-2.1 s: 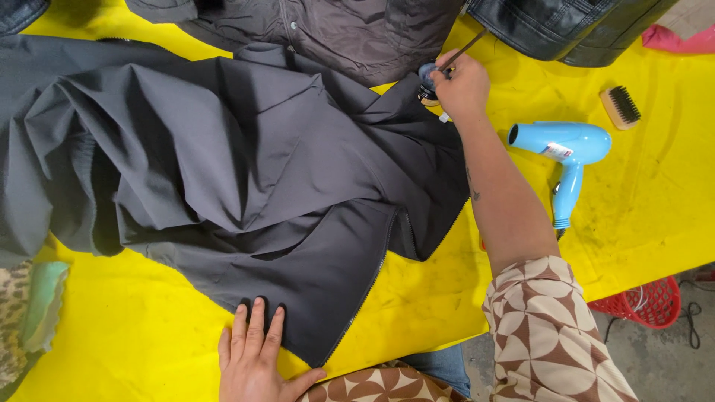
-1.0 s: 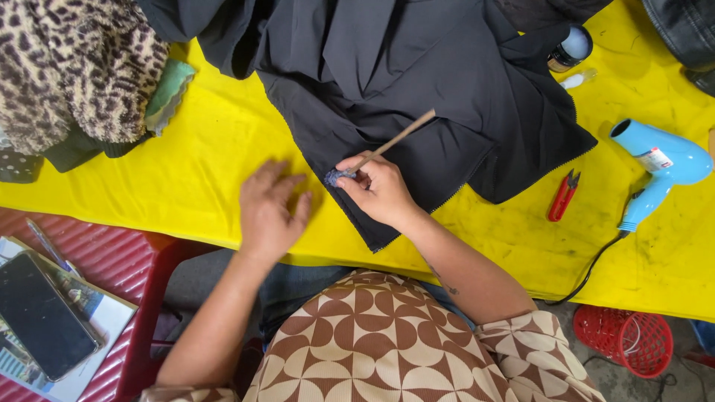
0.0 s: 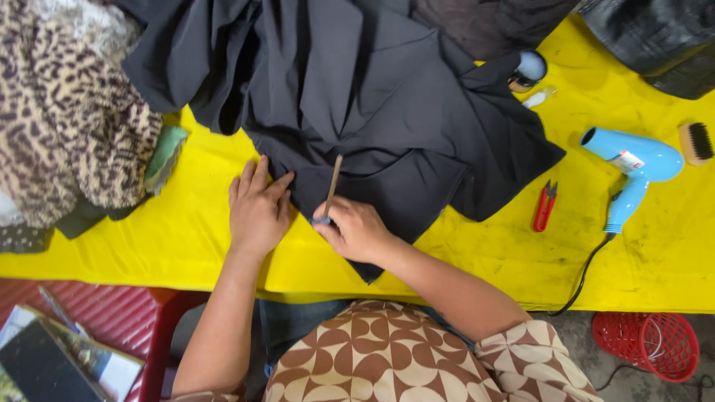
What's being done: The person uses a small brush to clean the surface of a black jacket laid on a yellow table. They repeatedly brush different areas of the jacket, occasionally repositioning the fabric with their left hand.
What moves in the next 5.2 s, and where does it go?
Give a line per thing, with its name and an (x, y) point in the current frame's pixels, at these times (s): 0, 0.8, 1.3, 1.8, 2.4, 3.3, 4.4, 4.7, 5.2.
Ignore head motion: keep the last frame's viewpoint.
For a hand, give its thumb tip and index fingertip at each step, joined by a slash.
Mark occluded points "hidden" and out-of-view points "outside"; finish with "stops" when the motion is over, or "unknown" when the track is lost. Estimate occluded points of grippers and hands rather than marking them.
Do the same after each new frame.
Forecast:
wooden stick brush with blue cloth tip: (331, 195) (326, 168) (333, 170) (324, 190) (330, 170) (313, 222) (331, 193) (331, 183) (320, 199)
left hand: (285, 193)/(294, 175) (284, 194)/(292, 178) (285, 194)/(292, 178) (285, 194)/(292, 179) (284, 196)/(292, 180) (285, 197)/(292, 182) (297, 198)/(291, 183) stops
right hand: (315, 226)/(316, 215) (301, 206)/(300, 193) (307, 217)/(305, 206) (305, 244)/(305, 233) (302, 217)/(300, 205) (309, 254)/(320, 251) (318, 245)/(322, 240) (310, 222)/(312, 217) (301, 233)/(305, 225)

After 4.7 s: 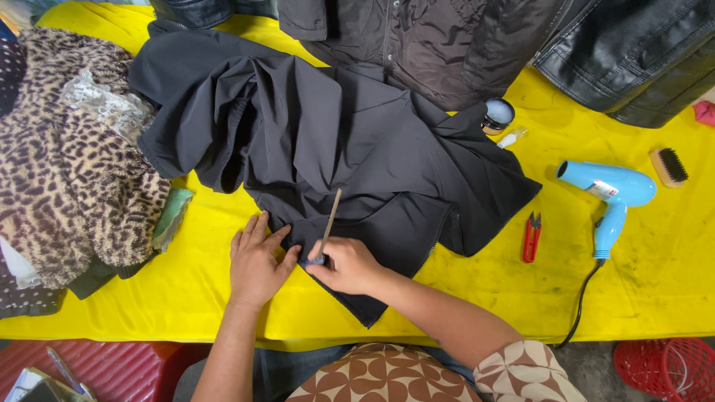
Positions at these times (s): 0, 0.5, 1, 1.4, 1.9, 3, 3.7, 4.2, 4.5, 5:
wooden stick brush with blue cloth tip: (327, 228) (318, 244) (325, 234) (337, 219) (375, 183) (330, 249) (350, 250) (347, 265) (363, 238) (355, 256)
left hand: (298, 247)/(290, 230) (294, 246)/(290, 231) (295, 246)/(291, 230) (304, 250)/(290, 231) (327, 286)/(292, 251) (331, 293)/(300, 251) (331, 291)/(300, 250) (336, 297)/(302, 249) (338, 302)/(303, 247) (324, 283)/(306, 249)
right hand: (310, 266)/(311, 261) (302, 276)/(306, 269) (305, 268)/(305, 259) (316, 265)/(318, 263) (339, 217)/(342, 215) (309, 279)/(314, 270) (323, 286)/(330, 282) (322, 288)/(327, 279) (332, 280)/(332, 277) (342, 301)/(347, 302)

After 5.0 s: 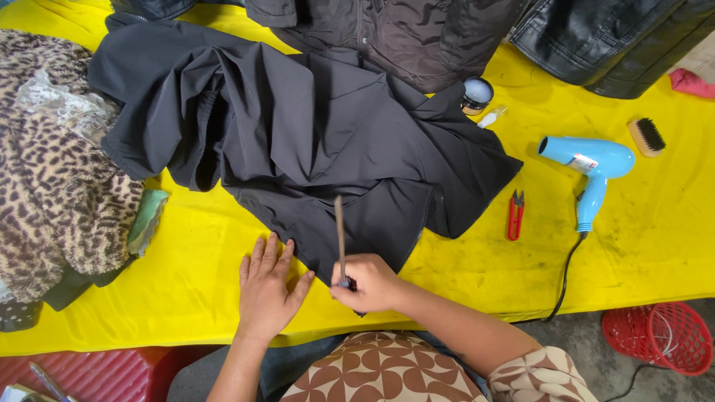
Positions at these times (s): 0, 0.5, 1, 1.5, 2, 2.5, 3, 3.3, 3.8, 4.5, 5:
wooden stick brush with blue cloth tip: (342, 243) (347, 262) (345, 273) (354, 282) (357, 282) (370, 280) (391, 256) (403, 242) (415, 245) (410, 262) (421, 255)
left hand: (312, 273)/(292, 241) (316, 269)/(291, 244) (316, 270)/(290, 242) (317, 269)/(290, 241) (317, 268)/(291, 241) (317, 271)/(293, 245) (314, 275)/(292, 251) (314, 276)/(297, 253) (353, 317)/(348, 296) (357, 326)/(357, 307) (358, 326)/(357, 308)
right hand: (331, 289)/(337, 289) (339, 296)/(346, 298) (340, 310)/(344, 307) (343, 311)/(348, 309) (347, 307)/(353, 306) (345, 306)/(350, 304) (360, 284)/(365, 278) (360, 289)/(365, 280) (370, 279)/(377, 274) (371, 290)/(379, 286) (382, 285)/(392, 284)

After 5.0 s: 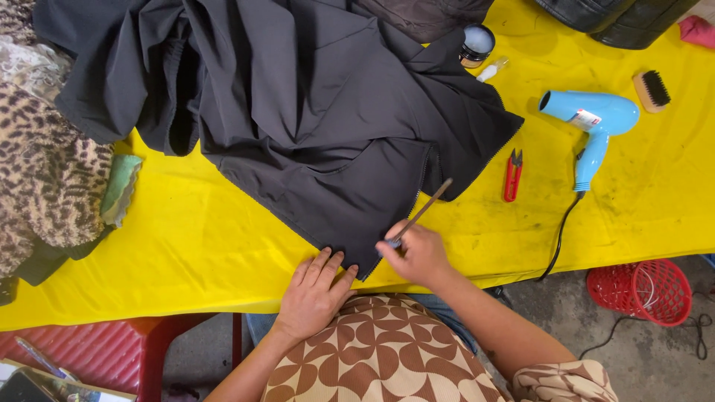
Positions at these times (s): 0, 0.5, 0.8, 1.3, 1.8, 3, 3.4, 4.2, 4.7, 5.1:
wooden stick brush with blue cloth tip: (419, 214) (405, 234) (422, 229) (438, 205) (450, 180) (460, 198) (471, 212) (468, 203) (562, 203) (529, 171)
black fabric jacket: (296, 100) (296, 100) (296, 100) (296, 100) (296, 100) (296, 100) (296, 100) (304, 133) (295, 138) (274, 155)
left hand: (355, 287)/(353, 269) (343, 289)/(358, 272) (345, 289)/(357, 275) (345, 286)/(359, 271) (338, 288)/(358, 273) (373, 236)/(383, 210) (404, 210)/(407, 175) (230, 122)/(219, 130) (165, 179)/(132, 151) (148, 248)/(131, 235)
right hand: (379, 246)/(389, 244) (370, 261)/(381, 255) (378, 257)/(383, 255) (391, 232)/(395, 232) (404, 205)/(411, 201) (409, 216)/(415, 211) (414, 215)/(419, 211) (427, 218)/(422, 221) (526, 243)/(516, 237) (474, 209)/(468, 208)

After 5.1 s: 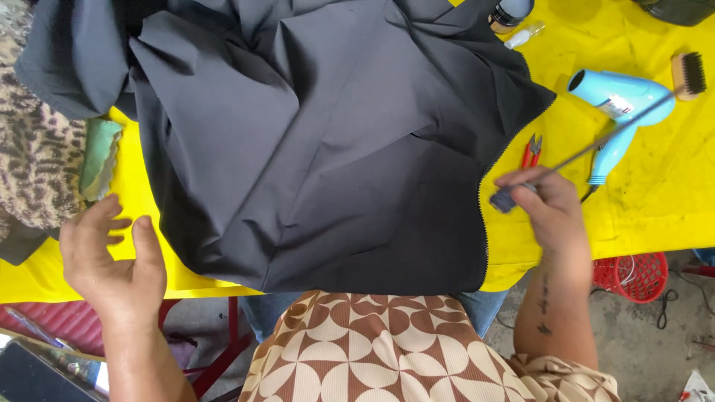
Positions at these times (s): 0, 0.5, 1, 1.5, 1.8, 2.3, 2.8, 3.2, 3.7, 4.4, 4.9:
wooden stick brush with blue cloth tip: (584, 150) (494, 141) (400, 81) (393, 53) (400, 59) outside outside outside outside outside outside
black fabric jacket: (307, 123) (307, 123) (307, 123) (307, 123) (307, 123) (307, 123) (307, 123) (307, 123) (307, 123) (307, 123) (298, 60)
left hand: (145, 214)/(125, 200) (359, 192)/(356, 146) (378, 186)/(364, 147) (376, 187)/(361, 145) (379, 189)/(362, 145) (376, 193)/(364, 148) (378, 194)/(366, 149) (379, 194)/(369, 148) (380, 197)/(369, 151) (378, 186)/(374, 133) (395, 144)/(387, 96)
right hand: (511, 187)/(503, 184) (417, 186)/(423, 174) (341, 118)/(344, 99) (339, 95)/(347, 81) (344, 97)/(352, 83) outside outside outside outside outside outside

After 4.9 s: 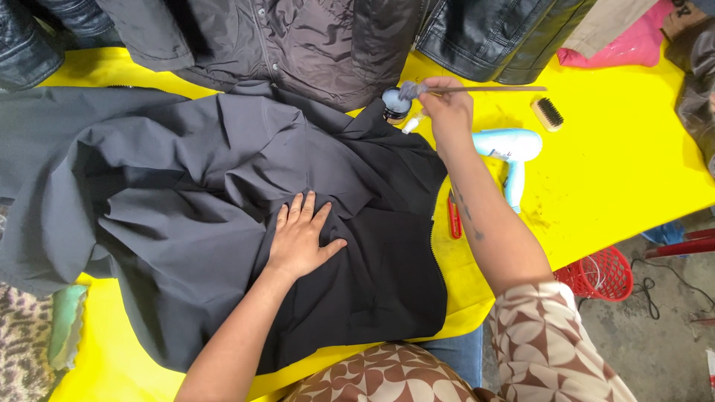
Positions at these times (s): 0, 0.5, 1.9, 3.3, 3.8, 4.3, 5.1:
wooden stick brush with blue cloth tip: (474, 88) (418, 90) (395, 152) (328, 280) (309, 224) (282, 239) (281, 272)
black fabric jacket: (246, 203) (248, 205) (245, 220) (274, 240) stops
left hand: (346, 242)/(329, 204) (343, 244)/(328, 209) (323, 236)/(312, 212) (319, 330)/(285, 286) (320, 329)/(278, 285) stops
right hand: (422, 96)/(426, 85) (399, 96)/(401, 89) (364, 174)/(359, 170) (311, 307)/(297, 291) (300, 283)/(297, 264) (297, 281)/(300, 264) (300, 295)/(305, 288)

